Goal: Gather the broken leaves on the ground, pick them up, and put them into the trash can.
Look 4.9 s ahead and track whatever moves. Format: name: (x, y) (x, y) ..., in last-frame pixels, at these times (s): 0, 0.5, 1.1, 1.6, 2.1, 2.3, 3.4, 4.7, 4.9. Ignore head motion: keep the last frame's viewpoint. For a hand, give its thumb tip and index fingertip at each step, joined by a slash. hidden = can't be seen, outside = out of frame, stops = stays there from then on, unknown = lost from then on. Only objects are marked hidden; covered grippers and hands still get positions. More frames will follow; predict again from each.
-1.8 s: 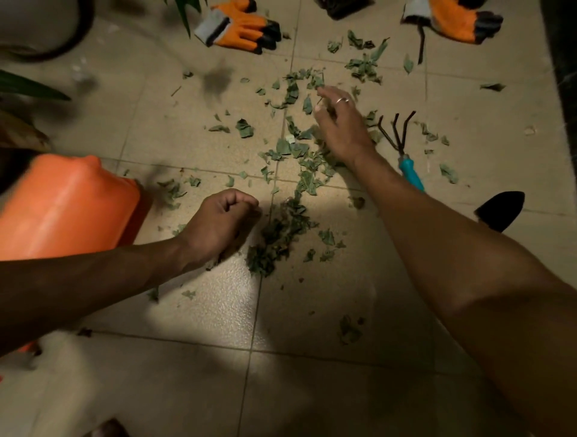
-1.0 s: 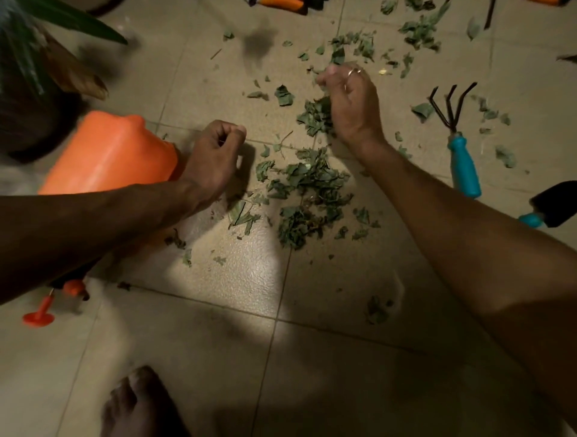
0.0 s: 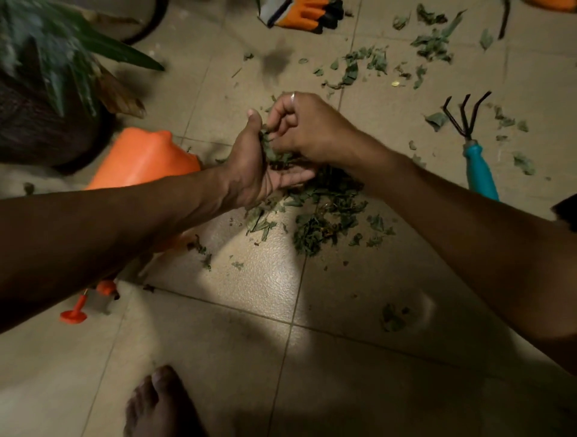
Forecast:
bunch of broken green leaves: (275, 153) (271, 171) (277, 196) (261, 153) (282, 169) (285, 170) (293, 171) (245, 167) (248, 173)
left hand: (254, 112)/(300, 135) (282, 150)/(285, 168) (296, 165)/(290, 188) (261, 126)/(275, 155) (297, 137)/(288, 163) (300, 143)/(291, 164) (310, 141)/(314, 153) (264, 136)/(255, 155) (265, 139)/(257, 163)
right hand: (272, 148)/(272, 131) (280, 152)/(277, 157) (290, 124)/(288, 114) (265, 150)/(268, 129) (323, 157)/(314, 146) (325, 203)/(317, 174) (301, 167)/(294, 160) (302, 198)/(292, 180) (308, 187)/(301, 193)

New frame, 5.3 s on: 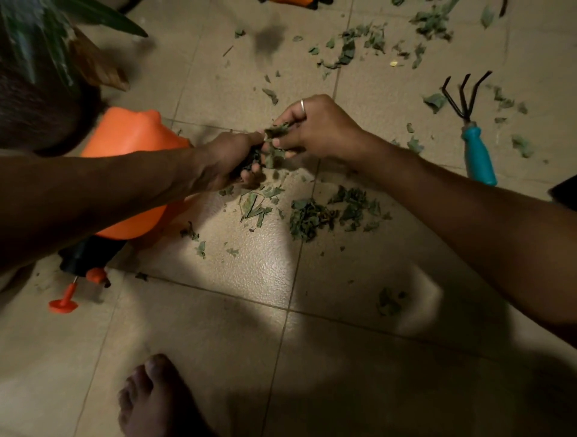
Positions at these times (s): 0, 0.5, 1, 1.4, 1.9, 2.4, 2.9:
bunch of broken green leaves: (257, 155) (263, 164) (248, 167) (248, 157) (255, 162) (244, 167) (214, 151)
left hand: (258, 136)/(270, 154) (269, 104)/(301, 144) (267, 116)/(274, 155) (265, 116)/(255, 147) (268, 127)/(273, 153) (274, 138)/(274, 156) (237, 110)/(230, 137)
right hand: (278, 147)/(275, 134) (271, 153)/(269, 148) (277, 155)/(263, 153) (309, 147)/(321, 125) (282, 146)/(288, 127) (264, 152)/(267, 147) (236, 225)/(235, 177)

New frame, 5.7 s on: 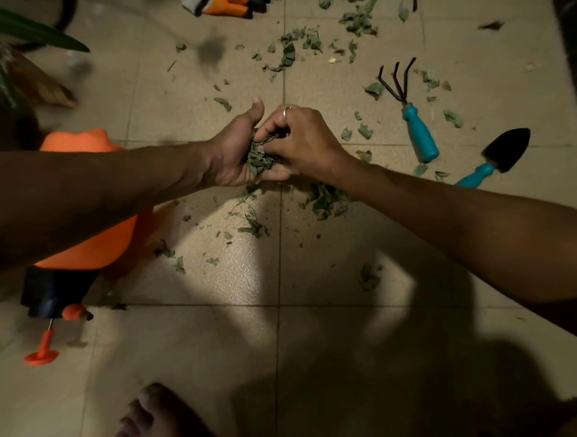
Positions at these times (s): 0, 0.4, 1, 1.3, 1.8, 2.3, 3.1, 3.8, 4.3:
bunch of broken green leaves: (259, 158) (253, 166) (260, 167) (254, 161) (269, 170) (275, 163) (286, 160) hidden hidden
right hand: (264, 148)/(260, 140) (264, 149)/(258, 155) (273, 148)/(278, 132) (305, 197)/(304, 173) (317, 192)/(308, 191) (292, 153)/(292, 142) (285, 142)/(286, 137) unknown

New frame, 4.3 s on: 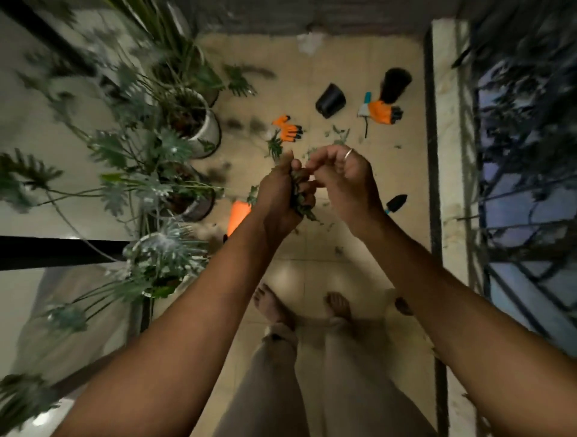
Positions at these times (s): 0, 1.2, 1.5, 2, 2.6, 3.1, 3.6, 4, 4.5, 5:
bunch of broken green leaves: (300, 194) hidden hidden outside outside outside outside outside hidden hidden

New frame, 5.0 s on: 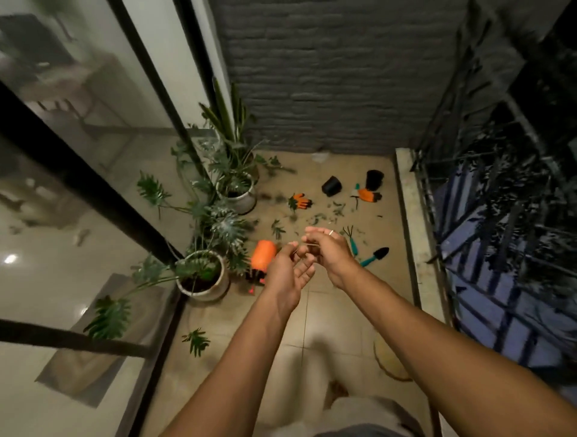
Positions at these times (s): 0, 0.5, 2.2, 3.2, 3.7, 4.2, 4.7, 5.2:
left hand: (295, 245)/(303, 244) (332, 203)/(340, 203) (328, 230)/(329, 233) (321, 253)/(321, 259) (323, 254)/(326, 260) (315, 252)/(319, 256) (284, 250)/(288, 256) (277, 249)/(281, 255)
right hand: (307, 239)/(305, 232) (342, 200)/(340, 197) (334, 255)/(331, 254) (336, 289)/(336, 285) (332, 268)/(331, 268) (320, 256)/(320, 252) (318, 250)/(320, 244) (305, 252)/(302, 249)

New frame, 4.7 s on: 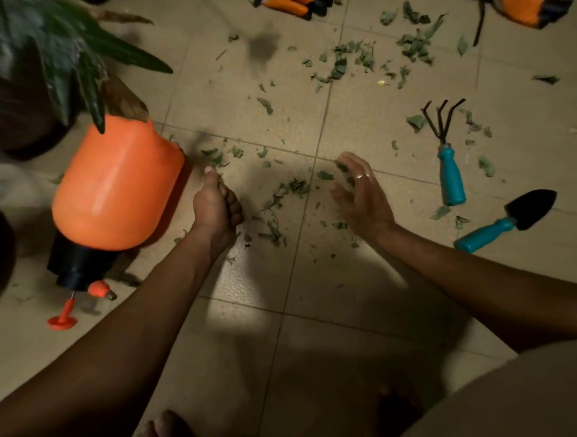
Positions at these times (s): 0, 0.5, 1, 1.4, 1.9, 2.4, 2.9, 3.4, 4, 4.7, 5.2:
orange pump sprayer bottle: (115, 189) (115, 189) (115, 189) (94, 191) (72, 177) stops
bunch of green leaf scraps: (279, 205) (279, 205) (247, 212) (238, 219) (239, 227) (235, 231) (171, 250) (179, 257) (185, 254) (197, 251) (189, 243)
left hand: (209, 169)/(219, 194) (175, 162)/(189, 191) (183, 190)/(196, 216) (165, 193)/(182, 218) (131, 178)/(149, 204) (109, 205)/(131, 232) (105, 231)/(114, 255) (89, 261)/(104, 280) (135, 235)/(160, 237) (191, 221)/(203, 213) (162, 211)/(157, 233)
right hand: (333, 180)/(340, 158) (286, 188)/(276, 171) (249, 203)/(254, 179) (243, 128)/(229, 129) (200, 202)/(187, 206) (241, 235)/(248, 196) (175, 232)/(166, 207) (193, 256)/(158, 248) (161, 235)/(151, 235) (172, 246)/(181, 240) (203, 251)/(174, 213)

